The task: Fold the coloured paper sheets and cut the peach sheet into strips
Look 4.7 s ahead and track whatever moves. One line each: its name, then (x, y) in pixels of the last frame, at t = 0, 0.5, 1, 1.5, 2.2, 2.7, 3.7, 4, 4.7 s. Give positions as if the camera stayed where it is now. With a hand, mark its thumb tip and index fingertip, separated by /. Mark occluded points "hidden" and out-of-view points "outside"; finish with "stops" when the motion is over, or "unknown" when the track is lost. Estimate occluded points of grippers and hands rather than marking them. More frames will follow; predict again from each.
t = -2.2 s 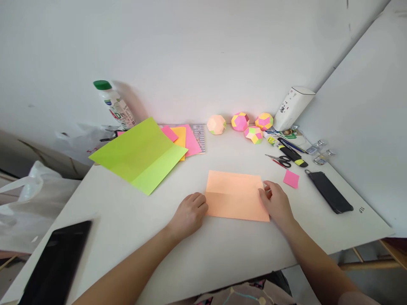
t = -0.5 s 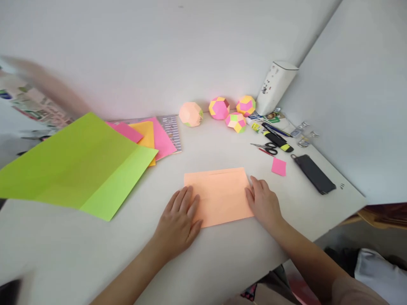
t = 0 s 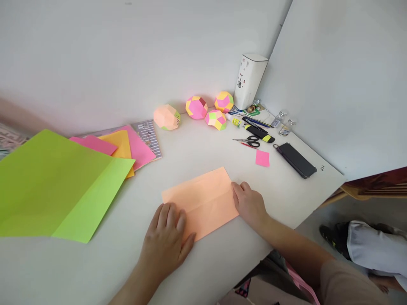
left hand: (192, 231)/(186, 216) (198, 236)/(201, 208) (196, 235)/(201, 209) (198, 236)/(200, 208) (198, 237)/(200, 208) (183, 245)/(185, 210) (183, 242)/(175, 204) (186, 236)/(180, 211) (196, 226)/(195, 199)
right hand: (237, 191)/(233, 187) (234, 193)/(234, 184) (199, 229)/(205, 202) (217, 220)/(222, 195) (248, 209)/(243, 196) (231, 210)/(229, 191) (227, 212)/(216, 202) (212, 204)/(204, 189) (205, 176)/(211, 177)

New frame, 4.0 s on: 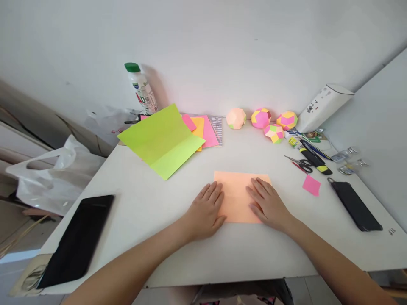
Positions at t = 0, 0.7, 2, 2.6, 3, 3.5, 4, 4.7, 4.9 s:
left hand: (225, 216)/(224, 194) (234, 213)/(240, 190) (235, 218)/(237, 191) (236, 219)/(238, 193) (237, 220)/(236, 192) (234, 219)/(235, 193) (234, 219)/(236, 193) (224, 221)/(228, 189) (223, 221)/(228, 188)
right hand: (251, 203)/(247, 187) (253, 177)/(256, 180) (256, 180)/(259, 174) (267, 204)/(269, 198) (242, 215)/(257, 193) (262, 219)/(274, 199) (287, 223)/(302, 207) (275, 221)/(278, 202) (257, 222)/(248, 213)

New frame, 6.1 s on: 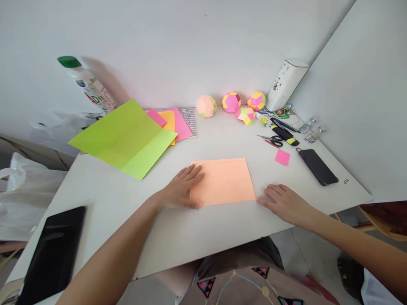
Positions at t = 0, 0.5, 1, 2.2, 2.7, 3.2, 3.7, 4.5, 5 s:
peach paper sheet: (223, 181) (221, 181) (218, 176) (227, 207) (239, 226) (225, 218) (203, 193) stops
black and yellow utility knife: (284, 135) (284, 135) (284, 135) (284, 135) (284, 135) (284, 135) (284, 135) (283, 136) (307, 125)
left hand: (202, 207)/(204, 173) (196, 178)/(202, 175) (205, 190)/(207, 192) (200, 178)/(200, 182) (216, 195)/(216, 202) (202, 180)/(197, 190) (177, 164)/(174, 175) (201, 189)/(206, 172) (200, 189)/(206, 172)
right hand: (274, 199)/(260, 199) (231, 197)/(230, 200) (237, 177)/(235, 180) (240, 170)/(239, 162) (223, 195)/(222, 199) (232, 189)/(232, 190) (247, 169)/(246, 172) (287, 143)/(286, 140) (306, 133)/(298, 131)

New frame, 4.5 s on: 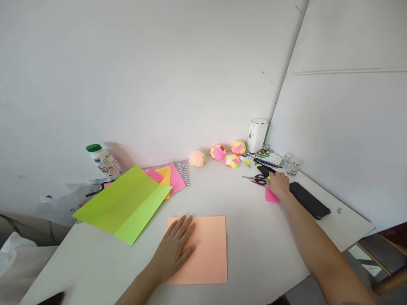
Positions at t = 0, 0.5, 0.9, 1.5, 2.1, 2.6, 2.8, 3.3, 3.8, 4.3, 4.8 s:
peach paper sheet: (197, 249) (197, 250) (197, 249) (198, 249) (198, 249) (198, 249) (197, 249) (198, 249) (192, 261) (194, 260) (191, 250)
black and yellow utility knife: (266, 172) (277, 164) (260, 174) (241, 191) (239, 200) (239, 198) (240, 199) (242, 201) (243, 203) stops
right hand: (268, 179)/(268, 176) (272, 173)/(267, 171) (259, 182)/(256, 179) (246, 192)/(243, 193) (239, 201)/(235, 196) (238, 198)/(239, 198) (239, 196)/(244, 200) (238, 196)/(241, 198) (238, 196)/(246, 201) (236, 198)/(240, 200) (234, 198)/(238, 201)

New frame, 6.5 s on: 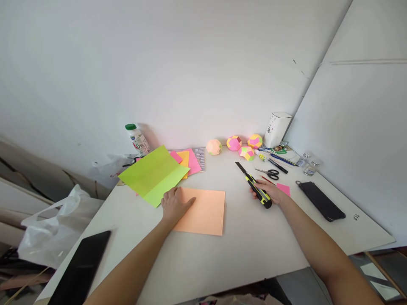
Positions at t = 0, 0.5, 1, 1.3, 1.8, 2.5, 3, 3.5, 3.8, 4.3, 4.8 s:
peach paper sheet: (198, 211) (200, 213) (207, 209) (218, 208) (223, 207) (220, 198) (225, 201) (223, 191) (218, 193) (211, 210) (207, 213)
black and yellow utility knife: (257, 188) (256, 189) (256, 182) (248, 188) (248, 189) (274, 200) stops
left hand: (193, 198)/(183, 191) (195, 197)/(186, 185) (183, 195)/(183, 195) (195, 221)/(190, 225) (201, 224)/(201, 231) (204, 221)/(207, 225) (210, 231)/(212, 237) (199, 221)/(204, 221) (189, 202)/(186, 195) (185, 206)/(185, 203) (207, 219)/(215, 209)
right hand: (253, 184)/(252, 185) (253, 184)/(250, 185) (253, 188)/(251, 181) (251, 193)/(249, 185) (249, 192)/(247, 188) (246, 193)/(244, 185) (247, 190)/(244, 185) (251, 186)/(248, 189) (250, 192)/(250, 197) (245, 202)/(252, 202) (244, 207)/(249, 207)

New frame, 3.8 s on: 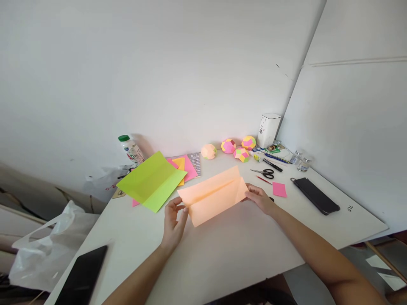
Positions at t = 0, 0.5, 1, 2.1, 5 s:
peach paper sheet: (214, 196) (209, 213) (205, 217) (194, 234) (192, 224)
left hand: (186, 208)/(182, 200) (182, 212)/(182, 209) (204, 223)/(212, 212) (208, 204)/(211, 202) (222, 209)/(218, 195)
right hand: (245, 192)/(246, 197) (242, 202)/(249, 202) (242, 208)/(246, 207) (215, 215)/(207, 199) (229, 227)/(236, 235)

